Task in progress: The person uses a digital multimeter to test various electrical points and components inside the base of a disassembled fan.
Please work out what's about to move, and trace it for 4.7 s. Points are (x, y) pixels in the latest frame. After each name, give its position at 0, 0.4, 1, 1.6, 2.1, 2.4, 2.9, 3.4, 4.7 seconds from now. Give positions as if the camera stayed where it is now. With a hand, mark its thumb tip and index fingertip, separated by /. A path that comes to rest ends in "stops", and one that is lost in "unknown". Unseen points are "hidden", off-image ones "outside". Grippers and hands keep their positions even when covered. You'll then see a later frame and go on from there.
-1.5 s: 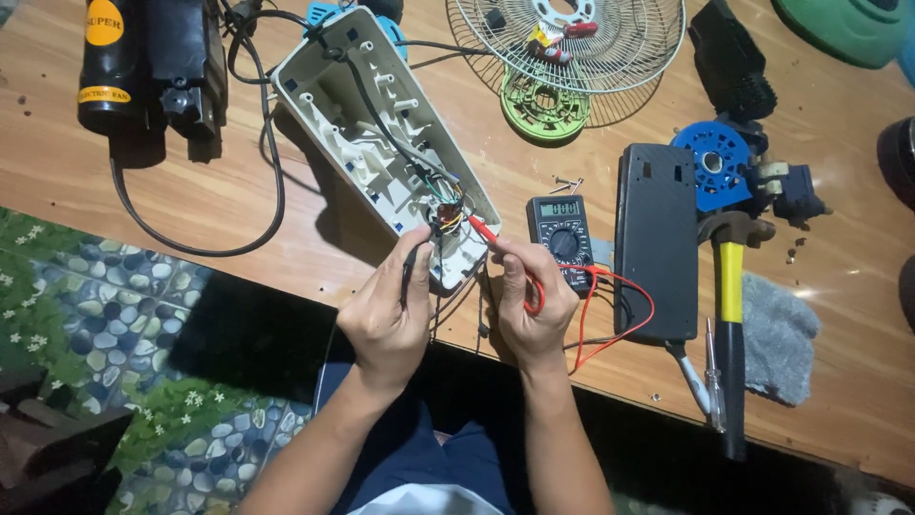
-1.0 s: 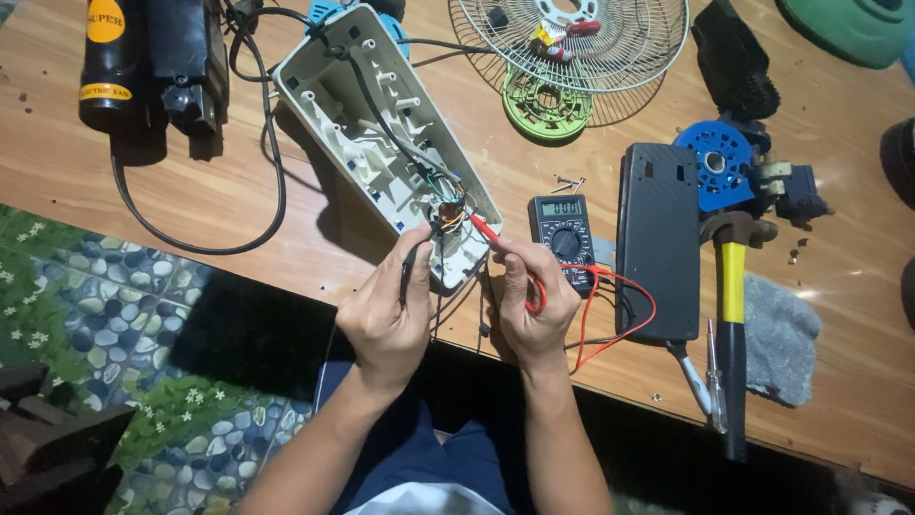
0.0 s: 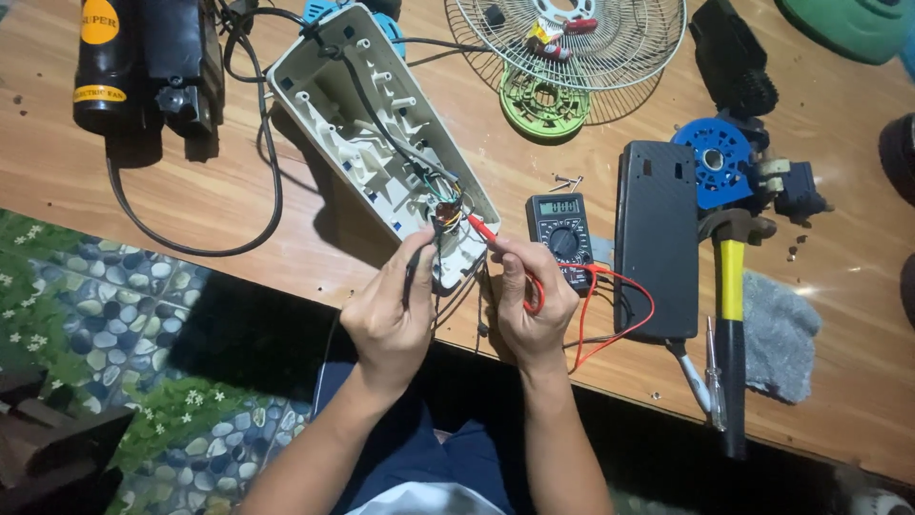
black digital multimeter: (560, 239) (560, 239) (560, 239) (560, 239) (573, 211) (590, 233) (567, 266) (564, 273) (572, 272)
red test probe with lead: (490, 236) (494, 234) (513, 250) (640, 249) (626, 196) (644, 203) (642, 254) (629, 259) (595, 270)
black test probe with lead: (419, 255) (422, 255) (478, 293) (496, 282) (494, 276) (494, 276) hidden hidden hidden
left hand: (429, 250)/(432, 232) (434, 252)/(440, 236) (493, 296)/(500, 262) (542, 321)/(529, 285) (565, 338)/(517, 259) (532, 306)/(518, 246) (542, 234)/(584, 252) (535, 234)/(584, 268) (537, 233)/(562, 261)
right hand: (507, 252)/(495, 241) (510, 248)/(498, 237) (505, 287)/(503, 266) (593, 276)/(610, 260) (544, 236)/(606, 203) (560, 252)/(613, 226) (567, 269)/(582, 253) (561, 265)/(572, 249) (557, 290)/(590, 214)

